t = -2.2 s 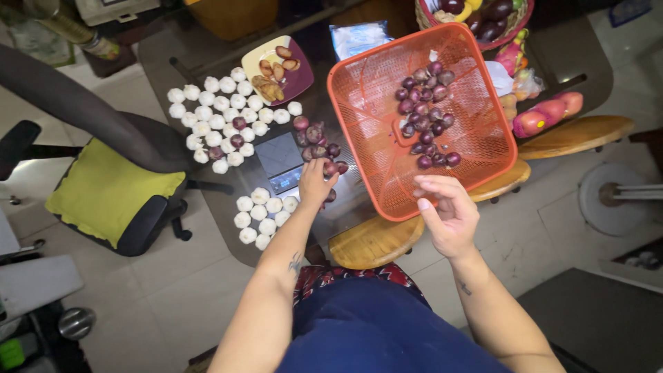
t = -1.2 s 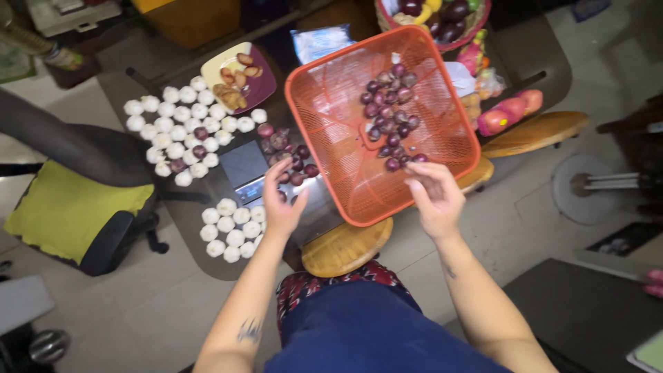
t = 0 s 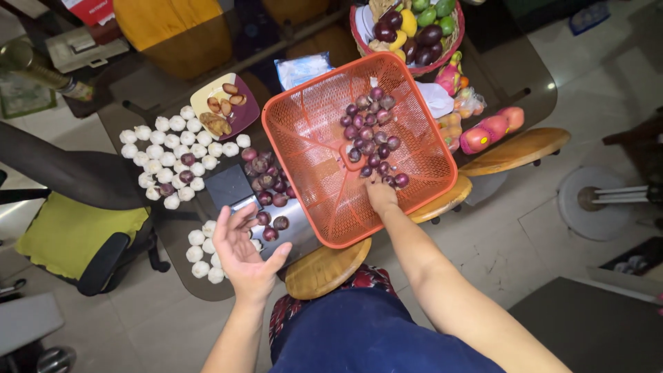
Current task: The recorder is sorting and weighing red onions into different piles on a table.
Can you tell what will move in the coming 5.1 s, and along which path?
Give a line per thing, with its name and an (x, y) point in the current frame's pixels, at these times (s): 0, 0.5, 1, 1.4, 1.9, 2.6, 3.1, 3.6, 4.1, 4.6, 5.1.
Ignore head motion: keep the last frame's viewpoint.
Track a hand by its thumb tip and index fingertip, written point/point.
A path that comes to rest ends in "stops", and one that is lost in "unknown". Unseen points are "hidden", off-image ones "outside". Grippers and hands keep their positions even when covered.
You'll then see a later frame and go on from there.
red onion: (343, 191) (313, 198) (270, 243) (201, 243) (196, 192) (212, 186) (176, 195) (176, 195) (176, 195) (208, 191) (212, 191)
left hand: (290, 245)/(226, 208) (251, 235)/(234, 208) (264, 269)/(250, 241) (207, 261)/(185, 232) (201, 196)/(191, 186) (219, 193)/(205, 182) (189, 205)/(157, 182) (98, 290)/(32, 259) (152, 225)/(119, 206) (214, 200)/(198, 183) (212, 196)/(201, 183)
right hand: (374, 190)/(369, 182) (305, 212)/(311, 188) (265, 265)/(278, 227) (238, 248)/(234, 228) (258, 232)/(257, 222) (257, 250)/(254, 237) (238, 237)/(234, 226) (190, 238)/(184, 227) (190, 243)/(186, 233) (236, 250)/(234, 242) (256, 250)/(257, 240)

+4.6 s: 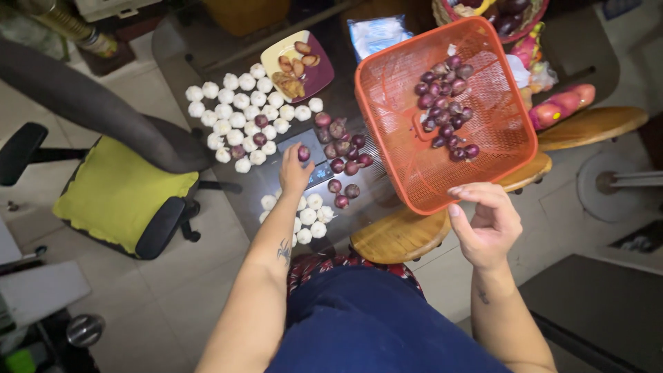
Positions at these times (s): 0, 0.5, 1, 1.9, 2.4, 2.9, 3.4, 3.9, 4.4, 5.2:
red onion: (304, 153) (301, 154) (254, 175) (241, 125) stops
left hand: (313, 163)/(299, 144) (308, 159)/(298, 144) (264, 176)/(249, 166) (250, 129)/(234, 117) (259, 145)/(233, 125) (304, 222)/(261, 183) (355, 234)/(322, 189) (433, 207)/(402, 165) (477, 200)/(448, 166) (412, 187)/(402, 174)
right hand: (452, 205)/(464, 195) (471, 205)/(485, 194) (424, 187)/(435, 176) (420, 184)/(426, 174) (409, 182)/(417, 172) (396, 192)/(408, 176) (435, 181)/(450, 164) (473, 149)/(485, 133) (467, 159)/(472, 139) (473, 174)/(475, 148)

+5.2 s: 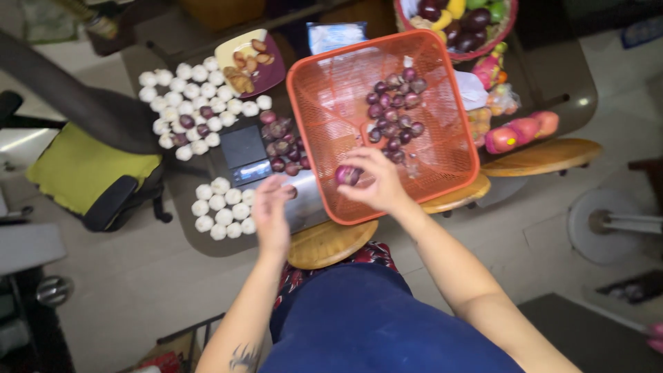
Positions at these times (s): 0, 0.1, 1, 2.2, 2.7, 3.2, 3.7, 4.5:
red onion: (347, 175) (321, 196) (224, 196) (99, 275) (116, 235) (151, 216) (190, 213) (271, 200)
red onion: hidden hidden (245, 205) (224, 135) (229, 141) stops
left hand: (282, 193)/(277, 179) (291, 194)/(292, 180) (189, 193)/(205, 183) (41, 279)/(54, 263) (61, 234)/(74, 223) (100, 218)/(115, 205) (140, 220)/(155, 187) (222, 162)/(216, 146)
right hand: (343, 187)/(347, 161) (316, 209)/(317, 181) (241, 217)/(240, 187) (226, 144)/(223, 124) (216, 152)/(217, 130) (210, 184)/(205, 171) (163, 237)/(145, 216) (227, 207)/(225, 192)

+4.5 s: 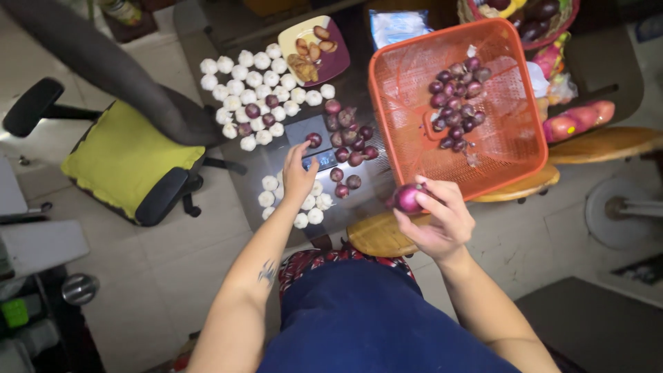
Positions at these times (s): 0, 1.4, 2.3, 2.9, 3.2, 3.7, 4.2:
red onion: (410, 199) (457, 210) (472, 209) (358, 152) (304, 136) (294, 134) (285, 132)
red onion: (313, 140) (339, 157) stops
left hand: (315, 159)/(309, 143) (344, 165)/(342, 146) (341, 165)/(331, 149) (279, 239)/(242, 216) (231, 282)/(185, 265) (171, 299)/(118, 289) (192, 267)/(142, 249)
right hand: (397, 207)/(420, 192) (438, 216)/(471, 208) (450, 215)/(484, 206) (351, 165)/(362, 142) (301, 145)/(301, 125) (298, 145)/(287, 129) (305, 143)/(300, 113)

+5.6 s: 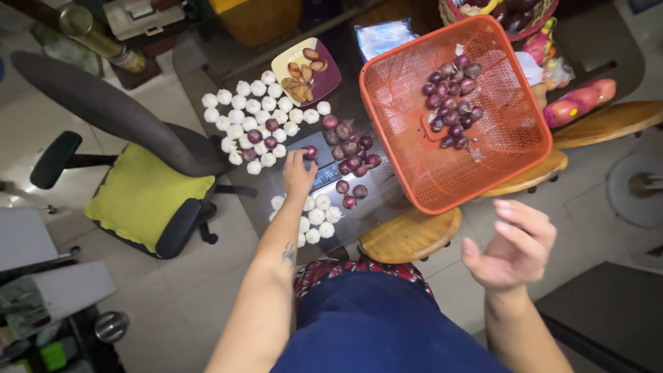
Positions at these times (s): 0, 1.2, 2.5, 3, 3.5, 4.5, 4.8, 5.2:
red onion: (255, 136) (255, 136) (250, 132) (268, 133) (303, 152) (288, 180) (302, 161) (306, 151)
red onion: (310, 153) hidden (347, 162) stops
left hand: (314, 163)/(307, 152) (374, 163)/(376, 145) (257, 141)/(244, 124) (277, 135)/(262, 124) (309, 159)/(296, 141) (294, 185)/(284, 174) (307, 168)/(299, 157) (311, 166)/(301, 143)
right hand: (462, 237)/(503, 226) (505, 243)/(544, 243) (431, 198)/(453, 189) (435, 191)/(457, 180) (441, 197)/(463, 188) (443, 210)/(466, 201) (455, 210)/(477, 203) (459, 212)/(486, 204)

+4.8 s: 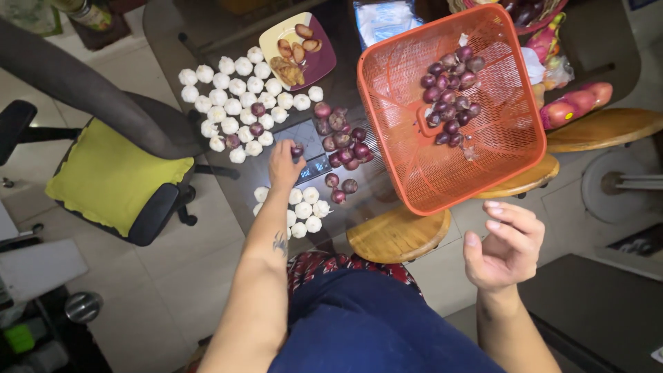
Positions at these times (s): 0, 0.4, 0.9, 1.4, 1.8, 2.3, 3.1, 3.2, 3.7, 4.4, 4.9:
red onion: (297, 150) (302, 139) (299, 143) (299, 143) (299, 143) (305, 158) hidden hidden hidden (390, 184) (390, 184)
left hand: (302, 158)/(294, 146) (306, 156)/(296, 131) (276, 195)/(259, 182) (275, 187)/(258, 173) (303, 155)/(289, 136) (313, 158)/(302, 150) (335, 204)/(335, 176) (342, 207)/(346, 175) (343, 204)/(353, 180) (426, 186)/(409, 156) (443, 186)/(428, 158)
right hand: (468, 228)/(494, 224) (472, 230)/(504, 226) (460, 226)/(486, 216) (446, 231)/(470, 222) (461, 240)/(487, 235) (465, 244)/(490, 240) (459, 244)/(482, 241) (460, 241)/(482, 238) (487, 183)/(500, 175) (471, 146)/(479, 131) (464, 142)/(476, 128)

